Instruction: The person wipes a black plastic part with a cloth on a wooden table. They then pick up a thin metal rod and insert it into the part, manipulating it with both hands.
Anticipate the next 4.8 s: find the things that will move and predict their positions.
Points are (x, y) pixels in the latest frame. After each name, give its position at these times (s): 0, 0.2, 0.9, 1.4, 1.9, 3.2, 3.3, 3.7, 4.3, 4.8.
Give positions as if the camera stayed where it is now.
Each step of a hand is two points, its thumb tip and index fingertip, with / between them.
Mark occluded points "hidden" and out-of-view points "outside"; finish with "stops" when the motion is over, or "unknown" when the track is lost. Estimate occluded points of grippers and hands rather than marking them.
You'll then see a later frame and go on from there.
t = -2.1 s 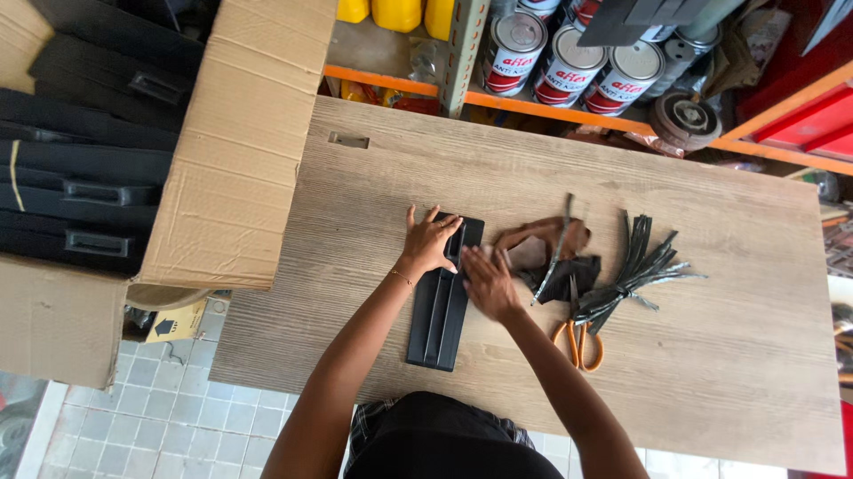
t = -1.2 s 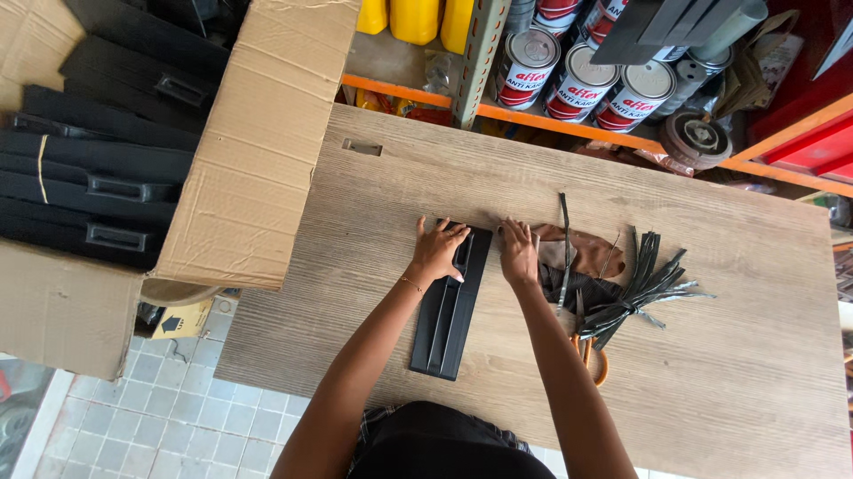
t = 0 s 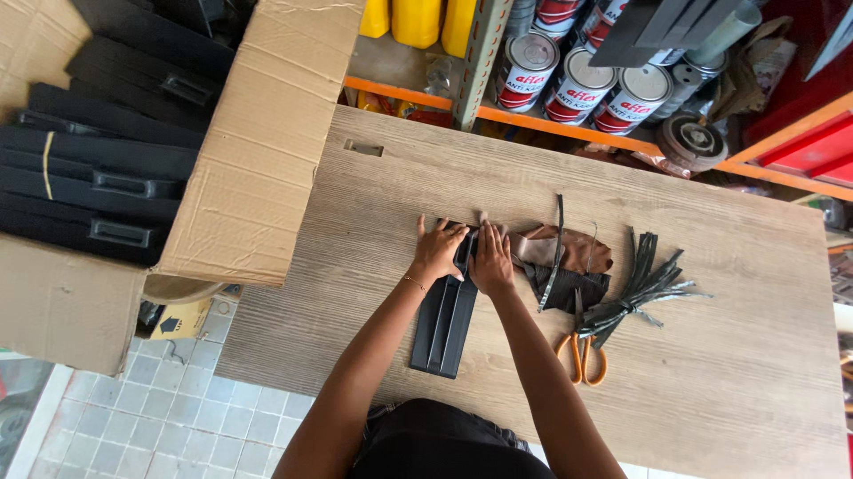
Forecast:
black plastic trowel: (448, 301) (448, 301) (450, 301) (446, 300) (451, 296) (457, 283) stops
brown and black cloth: (557, 262) (562, 267) (550, 274) (562, 265) (549, 273) (539, 285) (533, 291) (518, 305) (527, 293) (535, 293)
thin black strip: (558, 253) (562, 253) (551, 270) (566, 257) (552, 267) (547, 279) (541, 286) (525, 302) (536, 291) (538, 289)
left hand: (460, 280)/(467, 230) (460, 280)/(466, 229) (461, 280)/(467, 231) (459, 279)/(467, 229) (463, 276)/(470, 227) (468, 262)/(471, 214) stops
right hand: (469, 257)/(481, 226) (466, 260)/(487, 233) (473, 310)/(461, 284) (476, 262)/(479, 229) (470, 325)/(464, 293) (472, 353)/(459, 323) (471, 366)/(456, 340) (432, 368)/(422, 334) (435, 336)/(436, 300) (439, 308)/(444, 276)

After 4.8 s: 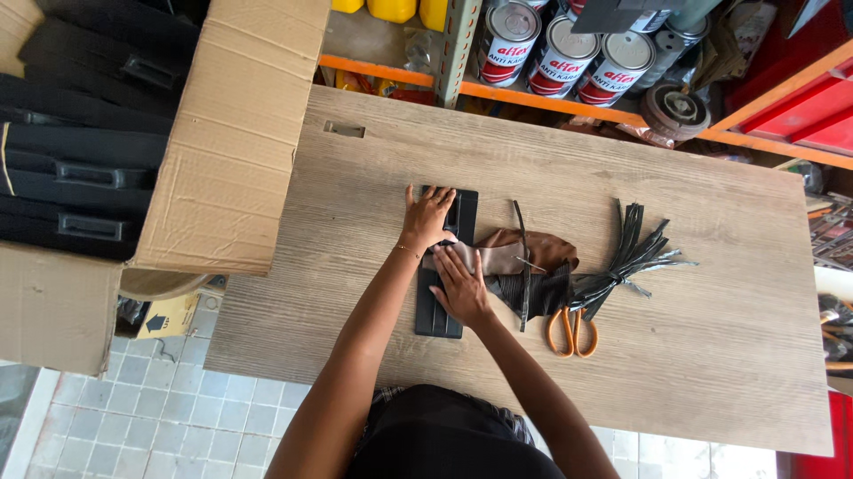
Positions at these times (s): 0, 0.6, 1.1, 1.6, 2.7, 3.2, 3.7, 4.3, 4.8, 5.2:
brown and black cloth: (524, 267) (522, 266) (524, 266) (517, 276) (527, 271) (528, 270) (523, 269) (520, 271) (541, 253) (544, 248)
thin black strip: (526, 263) (528, 263) (529, 263) (524, 272) (542, 266) (532, 268) (526, 264) (530, 265) (550, 250) (547, 243)
right hand: (429, 288)/(433, 255) (424, 292)/(441, 255) (420, 304)/(441, 263) (445, 362)/(442, 321) (457, 352)/(462, 304) (469, 279)/(464, 270) (454, 312)/(443, 286) (439, 344)/(446, 301) (440, 280)/(453, 245) (449, 248)/(458, 215)

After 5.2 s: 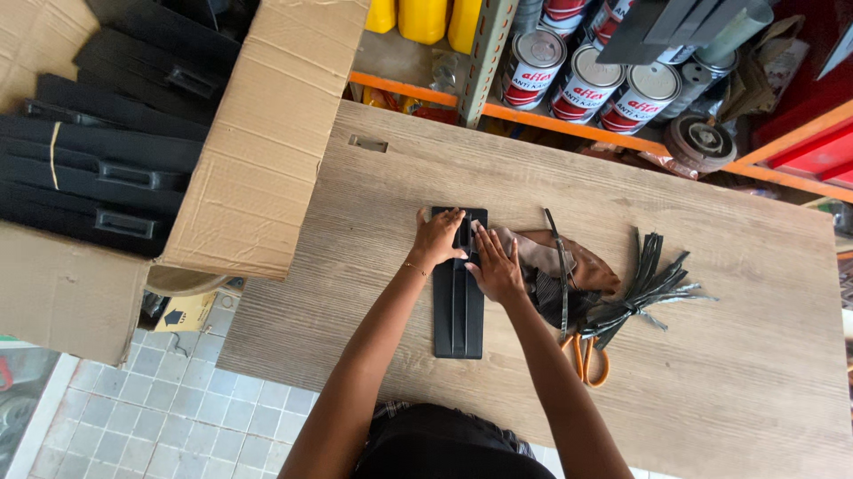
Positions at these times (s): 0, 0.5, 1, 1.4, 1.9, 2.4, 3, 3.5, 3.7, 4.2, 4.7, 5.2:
black plastic trowel: (458, 282) (439, 294) (432, 287) (430, 286) (446, 270) (439, 264) (464, 268) stops
brown and black cloth: (560, 271) (564, 269) (567, 280) (573, 282) (574, 280) (548, 284) (535, 286) (538, 285) (542, 277) (543, 255) (538, 240) (536, 234)
thin black strip: (562, 267) (570, 267) (577, 271) (583, 271) (586, 271) (568, 278) (557, 279) (553, 278) (553, 270) (551, 246) (546, 233) (546, 227)
left hand: (464, 255)/(464, 211) (454, 275)/(477, 236) (457, 283)/(497, 281) (509, 288)/(480, 243) (490, 316)/(521, 266) (480, 309)/(465, 269) (464, 335)/(473, 280) (463, 333)/(467, 277) (462, 333)/(468, 271) stops
right hand: (464, 265)/(475, 233) (499, 253)/(487, 234) (508, 290)/(500, 276) (503, 299)/(497, 277) (508, 273)/(505, 267) (496, 310)/(487, 301) (476, 326)/(467, 306) (476, 310)/(469, 281) (477, 283)/(464, 265) (461, 244)/(457, 224) (447, 224)/(448, 197) (444, 237)/(442, 206)

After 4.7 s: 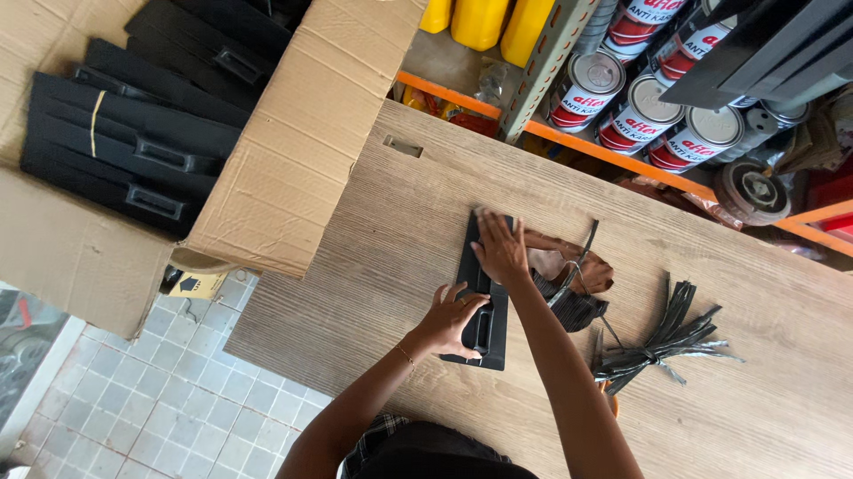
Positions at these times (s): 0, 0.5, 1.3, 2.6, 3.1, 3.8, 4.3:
brown and black cloth: (565, 275) (564, 271) (570, 272) (580, 304) (556, 318) (566, 281) (569, 260)
thin black strip: (574, 270) (576, 266) (582, 265) (600, 301) (569, 313) (576, 273) (580, 252)
right hand: (472, 243)/(478, 216) (468, 258)/(470, 226) (480, 243)/(483, 221) (515, 326)/(500, 311) (488, 331)/(482, 304) (495, 293)/(484, 269) (483, 240)/(493, 219)

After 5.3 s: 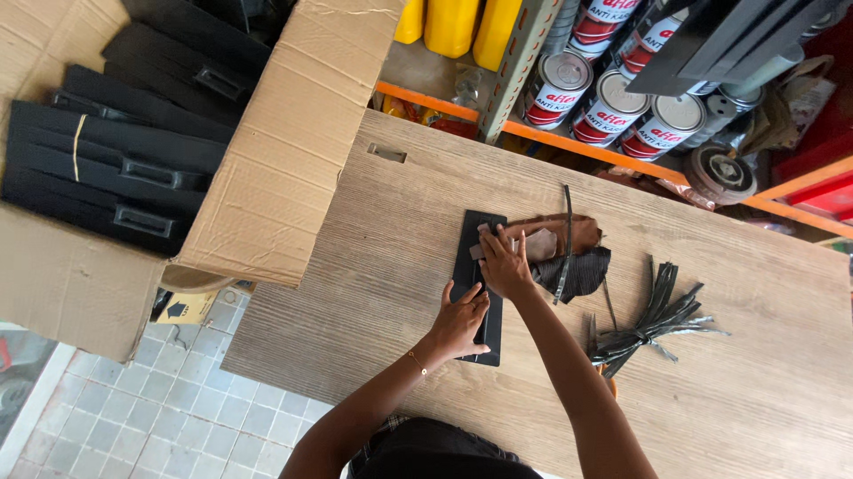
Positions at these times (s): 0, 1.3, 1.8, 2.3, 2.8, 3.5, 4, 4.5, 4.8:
brown and black cloth: (557, 253) (556, 246) (554, 248) (558, 246) (577, 251) (562, 276) (553, 272) (547, 263) (534, 259)
thin black strip: (568, 242) (568, 241) (572, 241) (573, 244) (592, 249) (584, 265) (570, 265) (564, 257) (557, 253)
right hand: (481, 264)/(480, 237) (472, 234)/(467, 210) (479, 258)/(465, 236) (476, 239)/(470, 213) (496, 245)/(496, 219) (499, 318)/(493, 310) (473, 266)/(472, 262) (466, 275)/(453, 267) (461, 282)/(464, 299)

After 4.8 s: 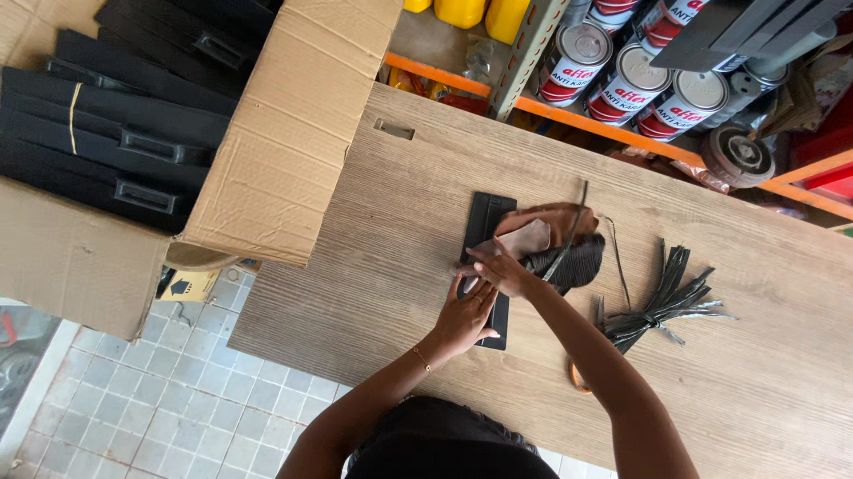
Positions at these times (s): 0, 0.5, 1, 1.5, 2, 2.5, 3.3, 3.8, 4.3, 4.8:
brown and black cloth: (546, 242) (571, 251) (567, 296) (590, 283) (572, 284) (590, 263) (584, 256) (573, 268) (572, 257) (569, 261)
thin black strip: (570, 237) (591, 245) (581, 282) (607, 274) (594, 274) (614, 259) (613, 249) (583, 259) (589, 247) (594, 254)
right hand: (471, 265)/(473, 282) (495, 260)/(490, 234) (503, 367)/(490, 340) (506, 300)/(501, 274) (494, 346)/(490, 316) (504, 291)/(503, 262) (492, 300)/(496, 269) (520, 256)/(524, 252) (487, 238)/(482, 223) (489, 264)/(482, 239)

